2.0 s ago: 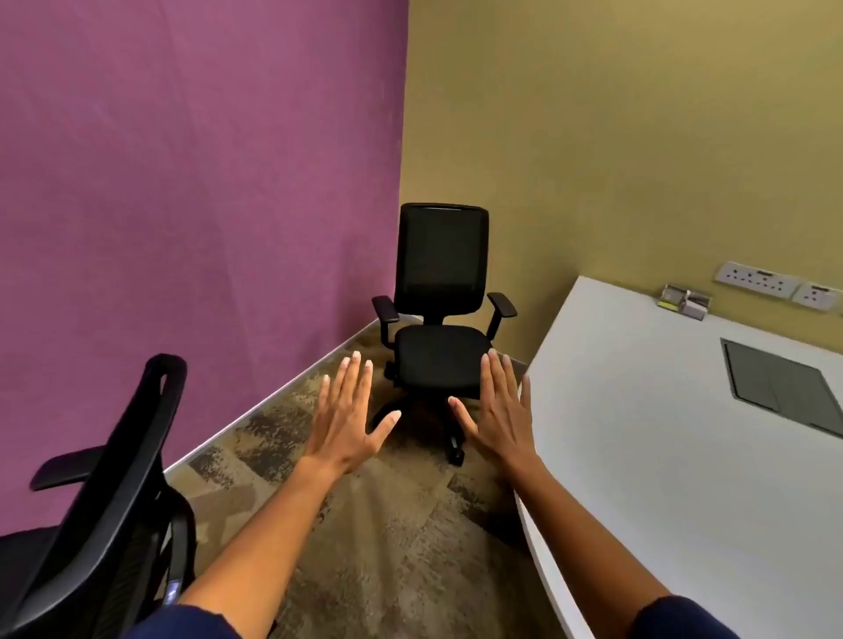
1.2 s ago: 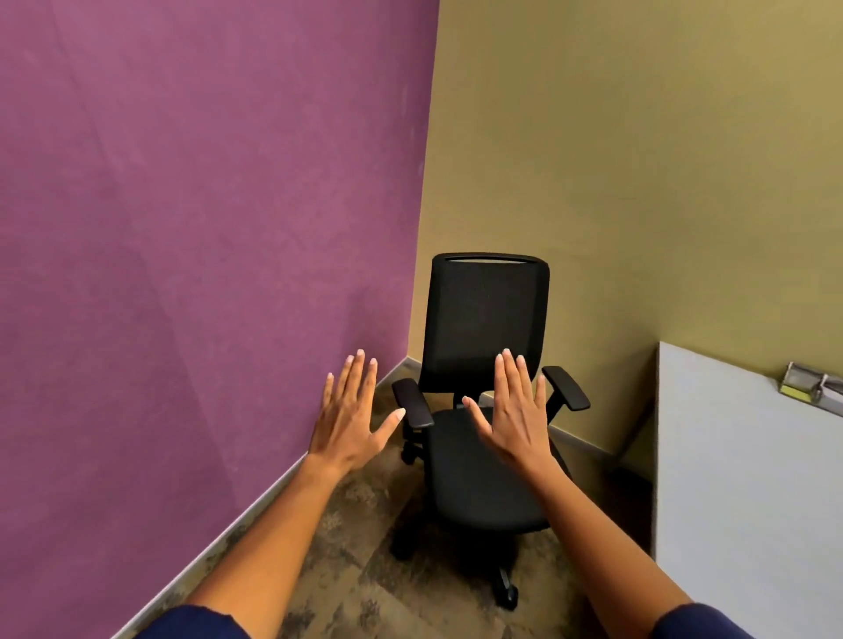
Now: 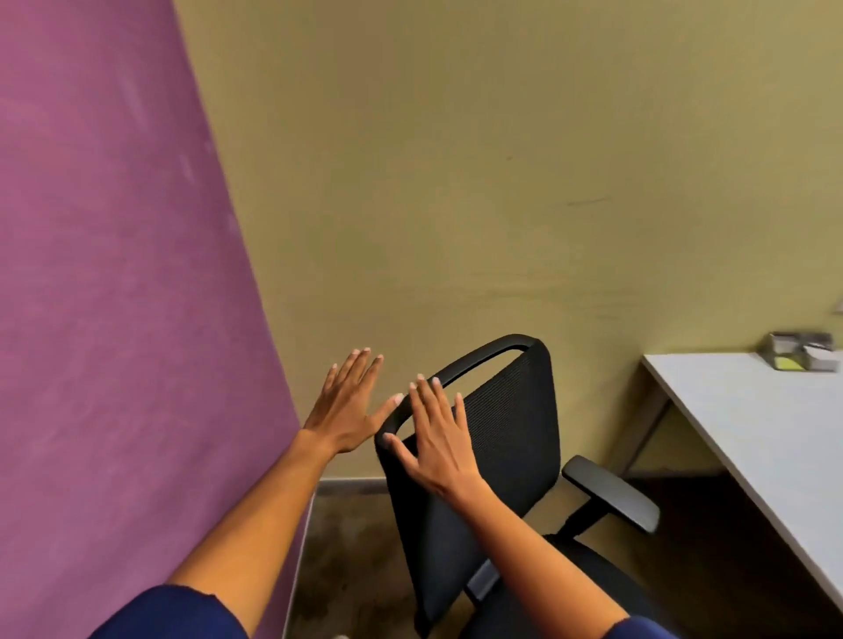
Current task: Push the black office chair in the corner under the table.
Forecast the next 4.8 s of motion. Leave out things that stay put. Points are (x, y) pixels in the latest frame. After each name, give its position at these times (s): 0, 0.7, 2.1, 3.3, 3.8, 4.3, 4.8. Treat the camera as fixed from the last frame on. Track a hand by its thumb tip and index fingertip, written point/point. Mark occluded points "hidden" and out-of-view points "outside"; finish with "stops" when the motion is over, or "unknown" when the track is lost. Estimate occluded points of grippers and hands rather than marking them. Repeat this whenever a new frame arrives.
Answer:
black office chair: (507, 527) (524, 536) (548, 626) (617, 539) (650, 507) (696, 466) (709, 421)
left hand: (396, 395)/(378, 349) (474, 334)/(489, 318) (446, 525)/(496, 501) (592, 442)/(637, 435) (641, 419)/(673, 419) (696, 391)/(712, 394) (726, 382)/(741, 394)
right hand: (387, 431)/(415, 381) (388, 380)/(409, 395) (479, 569)/(511, 595) (648, 518)/(676, 572) (706, 492)/(729, 542) (760, 465)/(751, 517) (801, 454)/(809, 499)

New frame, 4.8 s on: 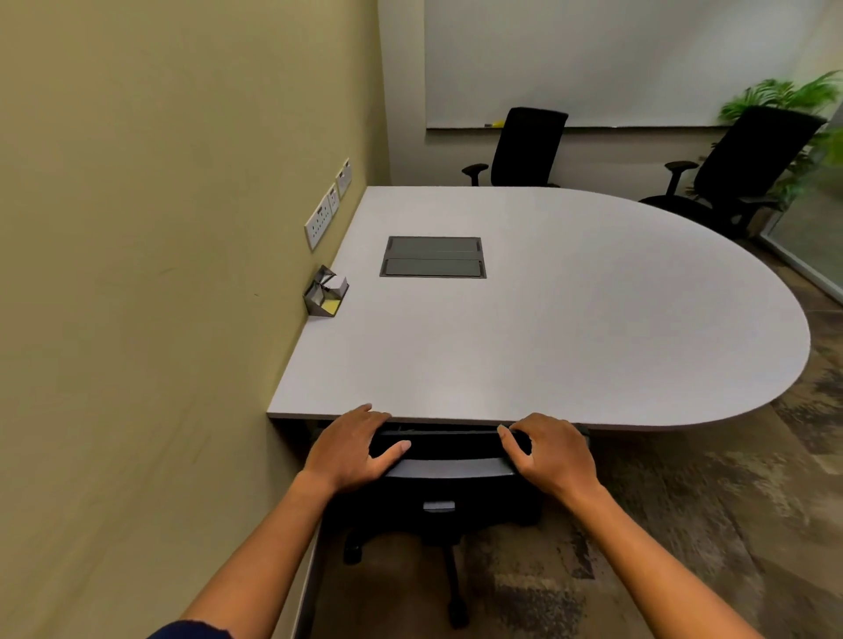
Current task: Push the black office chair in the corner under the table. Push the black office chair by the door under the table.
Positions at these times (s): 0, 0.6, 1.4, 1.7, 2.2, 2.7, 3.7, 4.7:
black office chair: (441, 481) (420, 442) (532, 443) stops
left hand: (407, 441)/(388, 413) (383, 388)/(371, 385) (398, 399)/(380, 373) (496, 431)/(481, 382) outside/(800, 558) outside outside outside
right hand: (498, 427)/(509, 433) (466, 381)/(483, 391) (495, 393)/(510, 376) (622, 431)/(650, 408) outside outside outside outside

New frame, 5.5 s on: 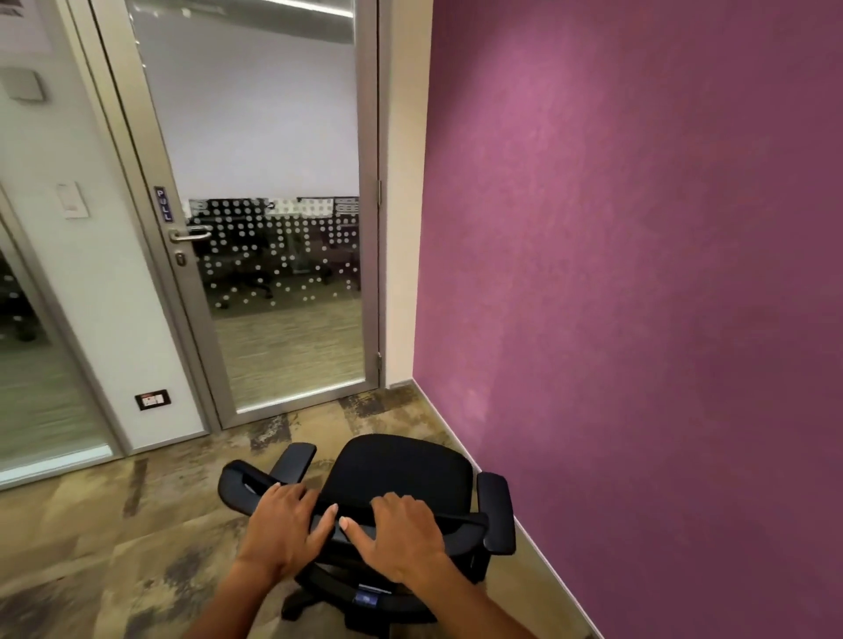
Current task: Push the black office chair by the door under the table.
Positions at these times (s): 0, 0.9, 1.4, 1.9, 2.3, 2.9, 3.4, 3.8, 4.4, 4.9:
black office chair: (382, 527) outside outside outside outside outside outside outside outside outside
left hand: (336, 498)/(314, 513) outside outside unknown
right hand: (342, 520)/(378, 506) outside unknown

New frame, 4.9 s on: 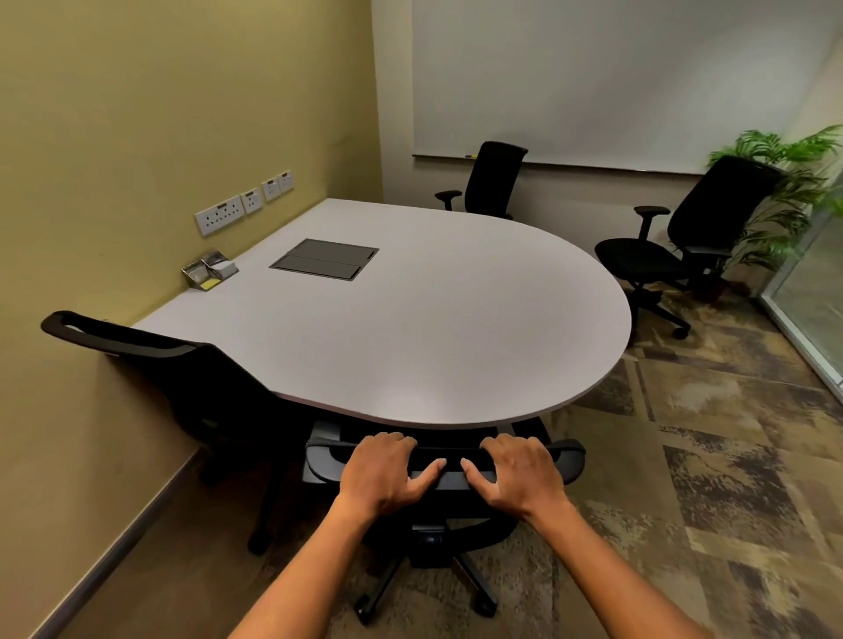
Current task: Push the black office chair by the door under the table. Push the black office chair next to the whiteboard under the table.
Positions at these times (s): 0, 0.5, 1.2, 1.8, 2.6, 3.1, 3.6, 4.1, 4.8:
black office chair: (441, 494) (440, 479) (432, 454) (434, 456) (445, 412) (445, 412) (445, 412) hidden hidden
left hand: (444, 458)/(409, 450) (437, 416)/(403, 422) (431, 370)/(405, 376) (428, 378)/(401, 386) (519, 414)/(509, 384) (755, 453)/(723, 408) outside outside (817, 222)/(787, 218)
right hand: (464, 455)/(491, 459) (458, 418)/(479, 415) (455, 372)/(475, 378) (456, 379)/(476, 367) (568, 437)/(613, 410) (842, 493)/outside outside outside outside

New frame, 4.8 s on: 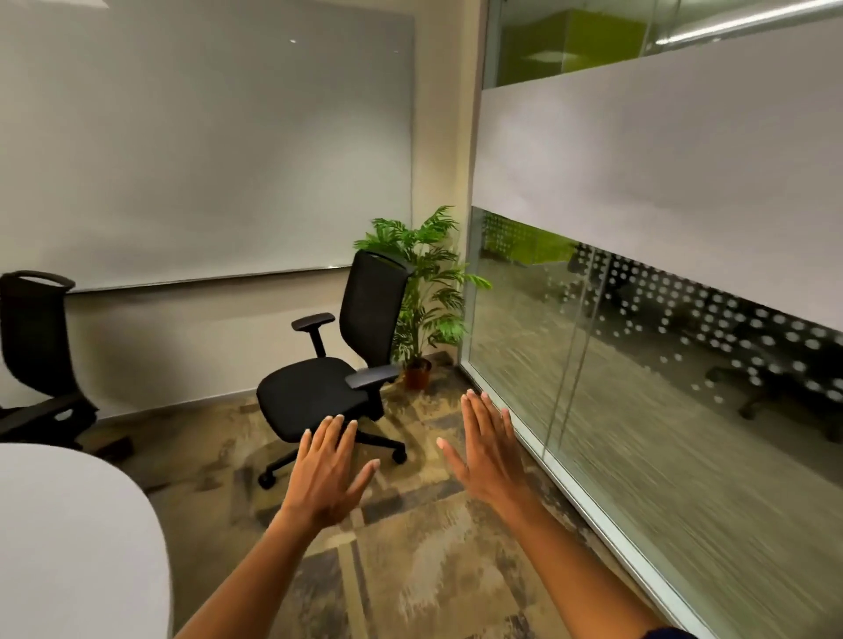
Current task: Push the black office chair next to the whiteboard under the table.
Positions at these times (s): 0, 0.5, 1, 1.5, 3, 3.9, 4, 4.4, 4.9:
black office chair: (42, 375) (42, 375) (42, 375) (42, 375) (29, 351) outside outside outside outside
left hand: (378, 455)/(353, 426) (279, 348)/(260, 343) (187, 288)/(170, 287) (128, 270)/(107, 269) (62, 276)/(23, 273) (1, 288)/outside outside outside outside
right hand: (441, 436)/(465, 400) (322, 331)/(337, 311) (228, 282)/(243, 270) (165, 265)/(176, 261) (33, 272)/(16, 278) outside outside outside outside

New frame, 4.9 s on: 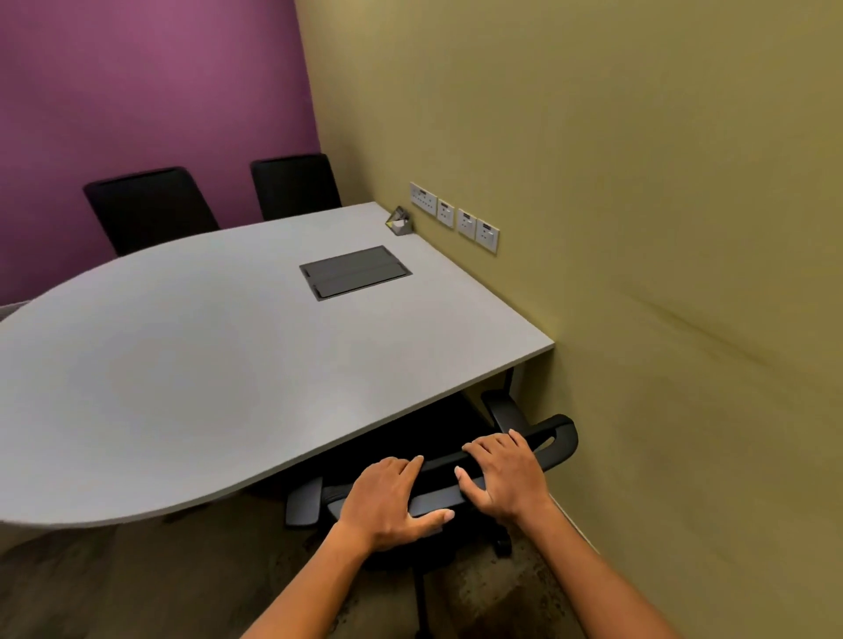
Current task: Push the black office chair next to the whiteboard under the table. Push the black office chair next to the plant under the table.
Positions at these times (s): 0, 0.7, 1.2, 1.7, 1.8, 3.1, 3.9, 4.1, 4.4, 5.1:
black office chair: (435, 498) (461, 416) (469, 371) (496, 368) (496, 368) hidden hidden hidden hidden hidden
left hand: (454, 510)/(423, 450) (474, 407)/(437, 391) (467, 369)/(430, 357) (466, 364)/(421, 349) (448, 368)/(403, 352) unknown
right hand: (460, 470)/(471, 455) (472, 385)/(477, 380) (464, 358)/(469, 354) (470, 345)/(466, 340) (455, 339)/(452, 336) outside unknown

